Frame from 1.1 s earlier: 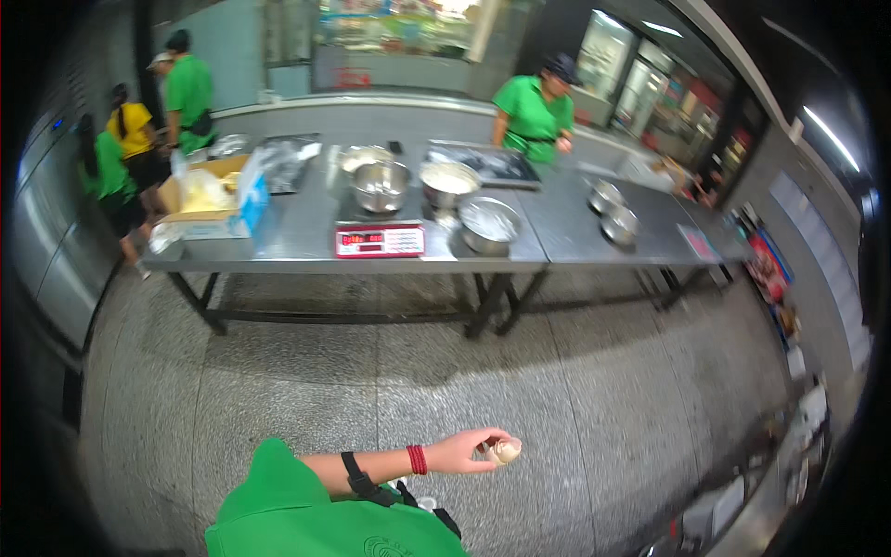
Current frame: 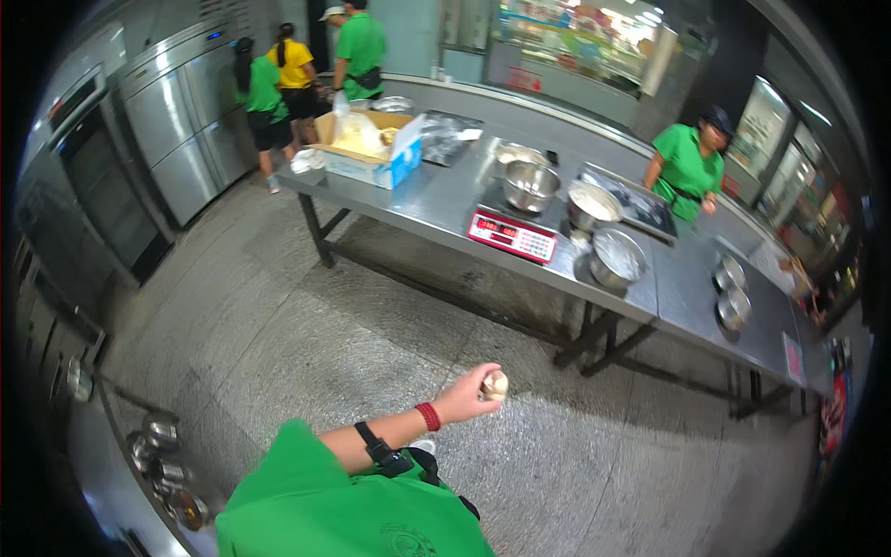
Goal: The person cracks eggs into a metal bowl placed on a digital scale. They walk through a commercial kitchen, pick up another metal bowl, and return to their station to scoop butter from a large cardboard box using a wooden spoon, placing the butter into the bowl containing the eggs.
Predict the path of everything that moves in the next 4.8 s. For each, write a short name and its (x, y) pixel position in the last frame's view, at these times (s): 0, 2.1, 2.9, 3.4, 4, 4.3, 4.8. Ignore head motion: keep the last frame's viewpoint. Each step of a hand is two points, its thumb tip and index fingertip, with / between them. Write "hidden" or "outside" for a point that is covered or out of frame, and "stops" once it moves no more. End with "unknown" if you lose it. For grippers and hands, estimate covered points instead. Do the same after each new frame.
cracked eggshells: (496, 386) (663, 305) (650, 289) (662, 293) stops
left hand: (500, 404)/(498, 367) (644, 324)/(637, 304) (621, 300)/(614, 283) (626, 298)/(616, 279) (563, 450)/(554, 458) (533, 487)/(521, 495) (480, 470)/(485, 478)
right hand: (505, 533)/(500, 537) (599, 516)/(591, 519) (661, 479)/(654, 484) (707, 430)/(701, 437) (680, 367)/(680, 371) (653, 345)/(649, 353) (578, 284)/(575, 292)

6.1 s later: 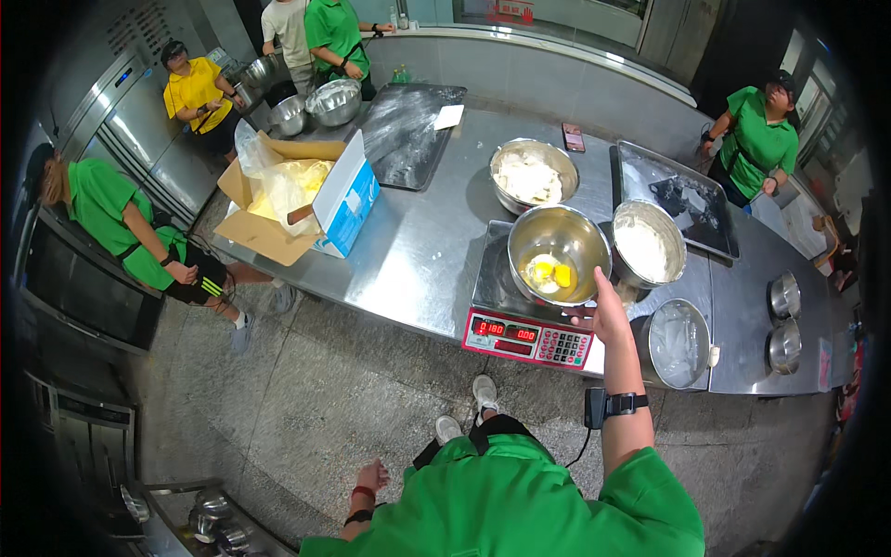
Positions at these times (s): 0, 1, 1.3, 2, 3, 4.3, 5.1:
steel bowl with egg yolks: (558, 256) (424, 235) (398, 252) (390, 254) (390, 254) hidden hidden
left hand: (378, 458)/(382, 467) (388, 493)/(397, 494) (400, 507)/(407, 507) (378, 474)/(385, 478) (480, 447)/(477, 450) (728, 435)/(726, 432) (785, 447)/(783, 447)
right hand: (598, 270)/(587, 274) (457, 249)/(458, 240) (425, 263)/(432, 253) (472, 359)/(474, 356) (574, 553)/(570, 556) (640, 538)/(633, 535) (729, 527)/(724, 527)

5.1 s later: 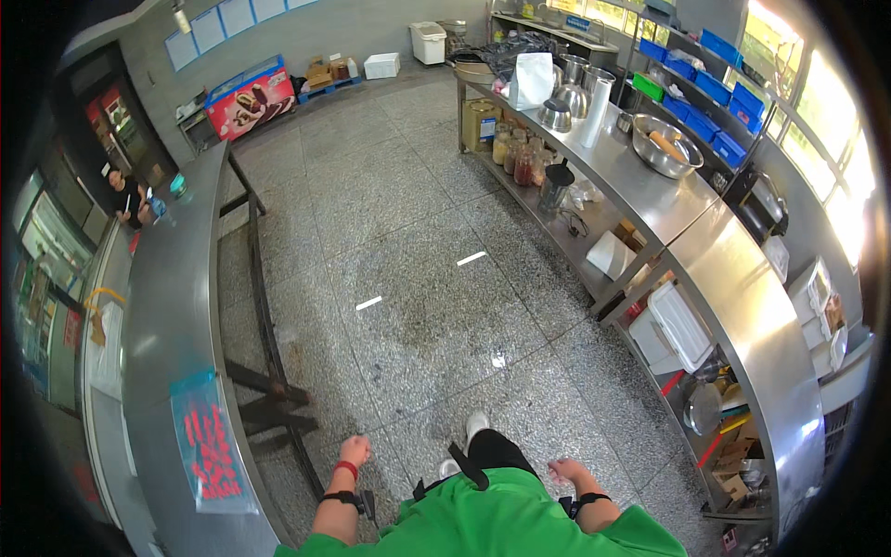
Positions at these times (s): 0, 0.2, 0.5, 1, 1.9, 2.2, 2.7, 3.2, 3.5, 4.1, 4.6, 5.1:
empty steel mixing bowl: (571, 100) (571, 100) (571, 100) (571, 100) (571, 100) (571, 100) (570, 108) (578, 73) (566, 75) (535, 138) (475, 251) (440, 366)
left hand: (366, 439)/(369, 448) (362, 381)/(364, 391) (375, 379)/(372, 383) (383, 264)/(382, 266) (542, 96)/(543, 105) (561, 89)/(561, 100) (560, 97)/(552, 108) (554, 71)/(558, 76) (546, 62)/(558, 70) (528, 99)/(535, 105) (525, 168)/(532, 169) (547, 265)/(551, 270)
right hand: (545, 463)/(547, 473) (538, 438)/(539, 446) (529, 350)/(532, 353) (511, 169)/(506, 176) (582, 113)/(583, 125) (586, 104)/(589, 117) (589, 107)/(587, 117) (603, 86)/(603, 89) (591, 88)/(592, 93) (526, 142)/(530, 150) (448, 245)/(447, 261) (413, 351)/(408, 364)

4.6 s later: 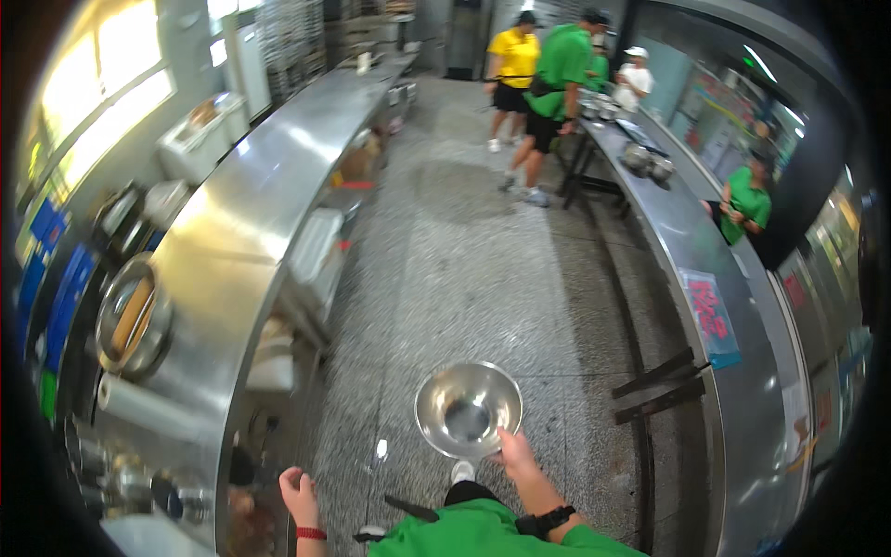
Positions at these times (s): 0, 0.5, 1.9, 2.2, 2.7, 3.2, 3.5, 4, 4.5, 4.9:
empty steel mixing bowl: (469, 409) (545, 333) (574, 161) (578, 149) (575, 110) (590, 82) (595, 84) (594, 89) (586, 87) (584, 88)
left hand: (305, 477)/(297, 470) (398, 358)/(393, 355) (518, 178)/(515, 181) (548, 140)/(546, 142) (545, 129)/(541, 131) (566, 114)/(562, 113) (573, 113)/(570, 109) stops
right hand: (499, 427)/(502, 418) (563, 353)/(565, 353) (583, 174)/(577, 178) (589, 160)/(585, 165) (585, 120)/(579, 124) (601, 93)/(596, 95) (605, 95)/(601, 97) (604, 100)/(601, 103) (595, 98)/(592, 103) (593, 97)/(591, 104)

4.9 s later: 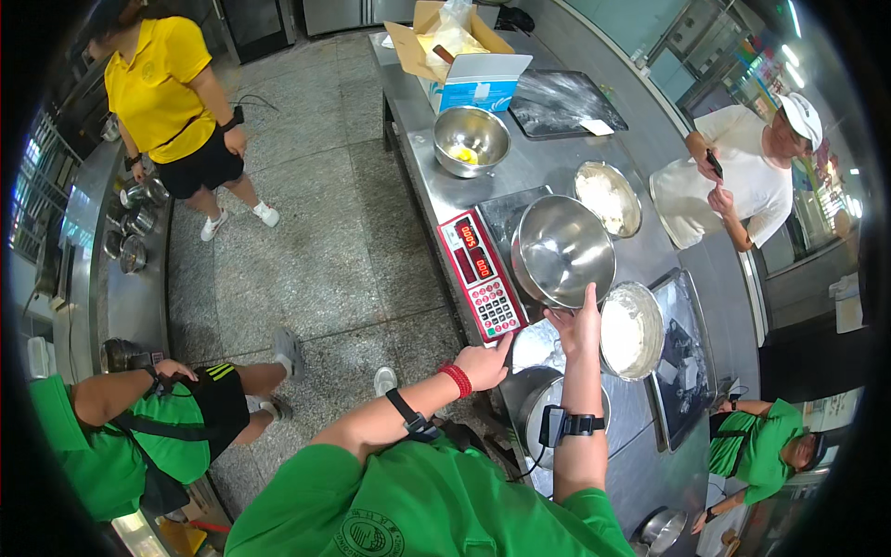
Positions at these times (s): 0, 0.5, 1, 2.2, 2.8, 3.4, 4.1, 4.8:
left hand: (502, 369)/(505, 330) (494, 360)/(497, 323) (488, 357)/(495, 321) (286, 419)/(288, 422) (366, 512)/(372, 507) (373, 546)/(374, 538) outside outside
right hand: (591, 284)/(576, 285) (632, 364)/(618, 358) (647, 373)/(637, 364) (444, 379)/(452, 386) (260, 352)/(262, 348) (219, 482)/(223, 480) outside outside

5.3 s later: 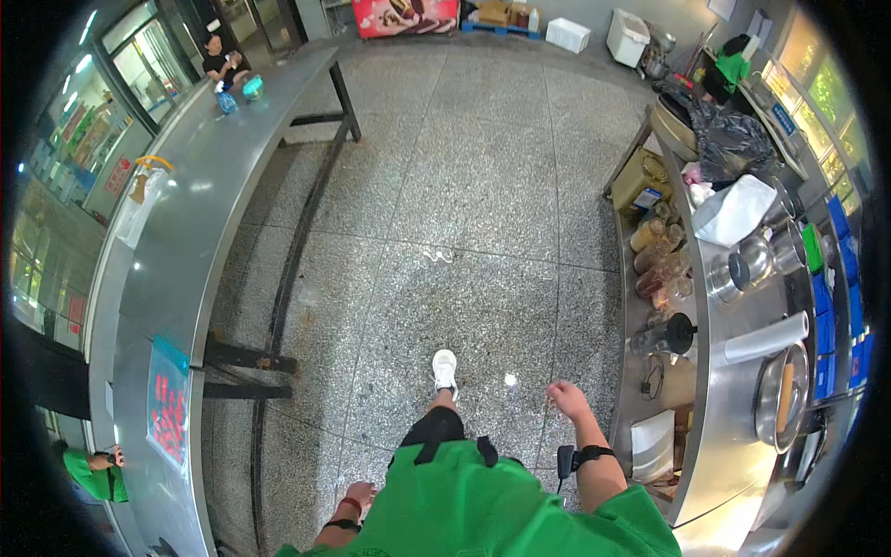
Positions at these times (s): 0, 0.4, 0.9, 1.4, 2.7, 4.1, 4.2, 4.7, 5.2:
left hand: (377, 490)/(373, 490) (391, 285)/(391, 293) (419, 209)/(414, 212) (468, 128)/(465, 129) (643, 70)/(641, 71) (711, 100)/(709, 101) (705, 98)/(703, 99) (724, 111)/(723, 110) (764, 119)/(763, 121)
right hand: (550, 389)/(551, 394) (546, 407)/(547, 408) (577, 222)/(574, 229) (593, 174)/(591, 179) (682, 135)/(679, 136) (724, 151)/(723, 154) (732, 149)/(731, 151) (764, 133)/(762, 133) (782, 145)/(782, 145)

